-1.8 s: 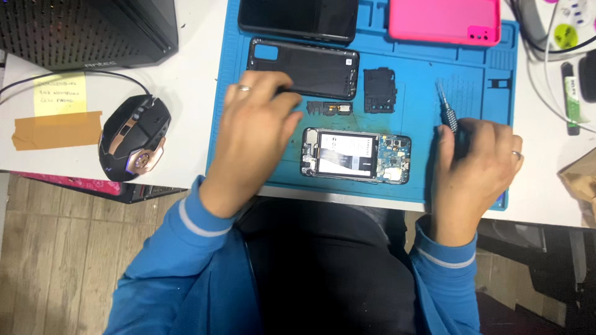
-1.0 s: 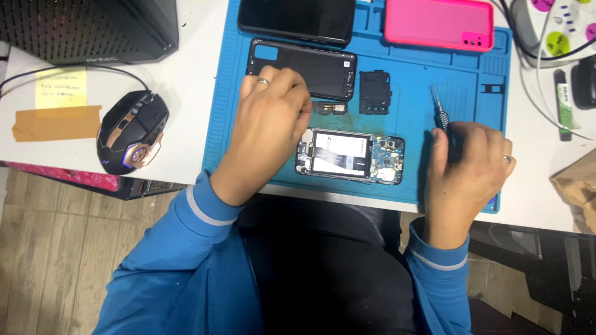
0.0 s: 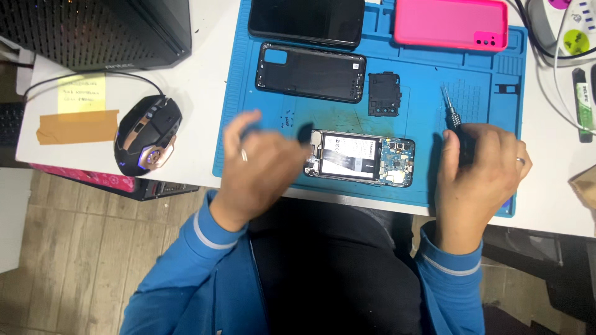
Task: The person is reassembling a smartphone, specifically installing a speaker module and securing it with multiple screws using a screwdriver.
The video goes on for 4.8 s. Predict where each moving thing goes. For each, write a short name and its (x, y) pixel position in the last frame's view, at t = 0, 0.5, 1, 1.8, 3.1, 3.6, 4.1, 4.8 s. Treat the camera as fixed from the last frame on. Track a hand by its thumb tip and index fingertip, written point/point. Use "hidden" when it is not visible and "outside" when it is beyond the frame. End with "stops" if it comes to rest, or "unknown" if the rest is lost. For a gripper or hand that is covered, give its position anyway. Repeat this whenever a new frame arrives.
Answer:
small black speaker module: (305, 140) (312, 151) stops
left hand: (298, 143)/(305, 142) (314, 183)/(311, 176) (311, 174)/(317, 156) (293, 154)/(313, 154) (280, 112)/(281, 110) (273, 96)/(276, 117) (281, 100)/(281, 104) (270, 115)/(269, 113)
right hand: (451, 132)/(461, 133) (447, 131)/(458, 133) (360, 172)/(368, 155) (312, 192)/(309, 173) (400, 165)/(392, 152) (408, 168)/(398, 156) stops

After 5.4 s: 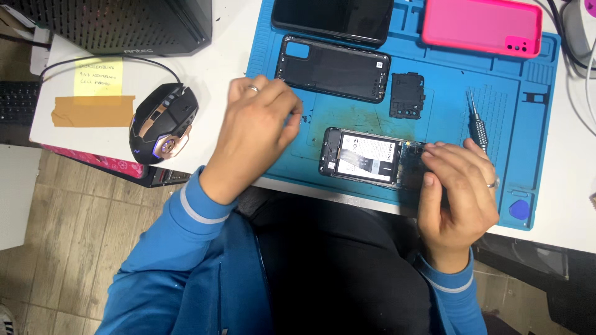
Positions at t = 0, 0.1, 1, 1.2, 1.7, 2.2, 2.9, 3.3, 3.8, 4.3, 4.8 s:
tiny screw: (300, 112) (315, 118) (333, 128) (334, 128) (333, 129) hidden hidden hidden hidden hidden hidden
left hand: (293, 109)/(292, 116) (309, 119)/(308, 122) (332, 125)/(328, 126) (332, 125)/(328, 128) (330, 129)/(331, 131) (313, 118)/(320, 115) (308, 96)/(303, 110) (334, 127)/(333, 128) (340, 124)/(336, 130) (336, 131)/(337, 130) (333, 135)/(339, 133)

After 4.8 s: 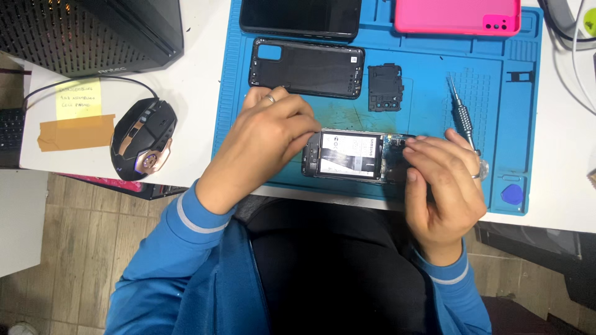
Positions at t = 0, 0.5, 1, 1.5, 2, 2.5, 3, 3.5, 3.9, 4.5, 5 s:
tiny screw: hidden hidden hidden (283, 107) (308, 145) (310, 147) (307, 146) hidden hidden hidden hidden
left hand: (310, 135)/(315, 133) (268, 112)/(273, 106) (280, 103)/(278, 106) (275, 98)/(272, 105) (306, 143)/(305, 146) (310, 146)/(306, 146) (308, 149)/(308, 143) (272, 118)/(271, 116) (287, 116)/(281, 122) (309, 135)/(308, 140) (318, 138)/(312, 145)

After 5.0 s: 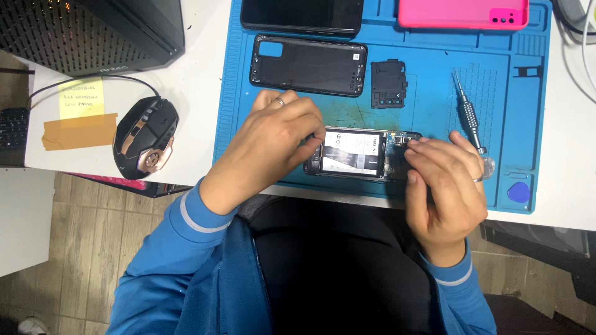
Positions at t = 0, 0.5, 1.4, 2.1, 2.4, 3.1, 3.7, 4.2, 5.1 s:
metal precision screwdriver: (468, 112) (468, 112) (468, 112) (468, 112) (463, 112) (364, 66) (333, 89) (330, 91) (306, 98)
left hand: (320, 135)/(313, 142) (317, 142)/(317, 142) (298, 139)/(315, 141) (290, 154)/(294, 160) (314, 190)/(304, 189) (315, 187)/(305, 171) stops
right hand: (417, 168)/(406, 156) (417, 168)/(406, 156) (417, 167)/(406, 155) (453, 133)/(470, 129) (460, 128)/(477, 114) (362, 71)/(368, 59) (333, 94)/(332, 84) (330, 97)/(328, 87) (315, 91)/(307, 89)

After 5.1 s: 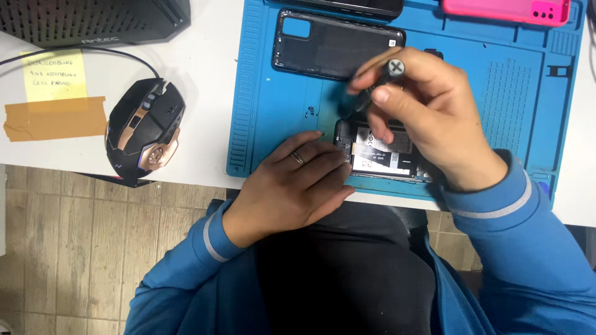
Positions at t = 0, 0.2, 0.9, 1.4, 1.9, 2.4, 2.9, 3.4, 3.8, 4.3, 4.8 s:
metal precision screwdriver: (370, 94) (374, 98) (372, 102) (371, 99) (371, 104) (370, 95) (371, 105) (378, 91) (374, 92) (389, 90) (387, 95)
right hand: (377, 86)/(360, 81) (365, 99)/(387, 88) (367, 107)/(389, 95) (383, 93)/(369, 76) (370, 106)/(378, 95) (376, 98)/(375, 83) (372, 105)/(373, 97) (377, 91)/(388, 78) (376, 98)/(377, 79) (392, 82)/(389, 79) (389, 89)/(385, 84)

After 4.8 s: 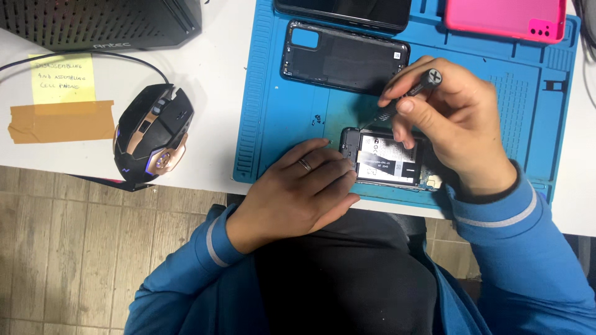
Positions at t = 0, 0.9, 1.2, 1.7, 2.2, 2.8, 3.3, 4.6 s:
right hand: (397, 100)/(394, 95) (405, 100)/(387, 98) (385, 111)/(399, 91) (401, 100)/(391, 92) (389, 109)/(413, 99) (393, 111)/(407, 107) (388, 116)/(407, 102) (392, 106)/(393, 81)

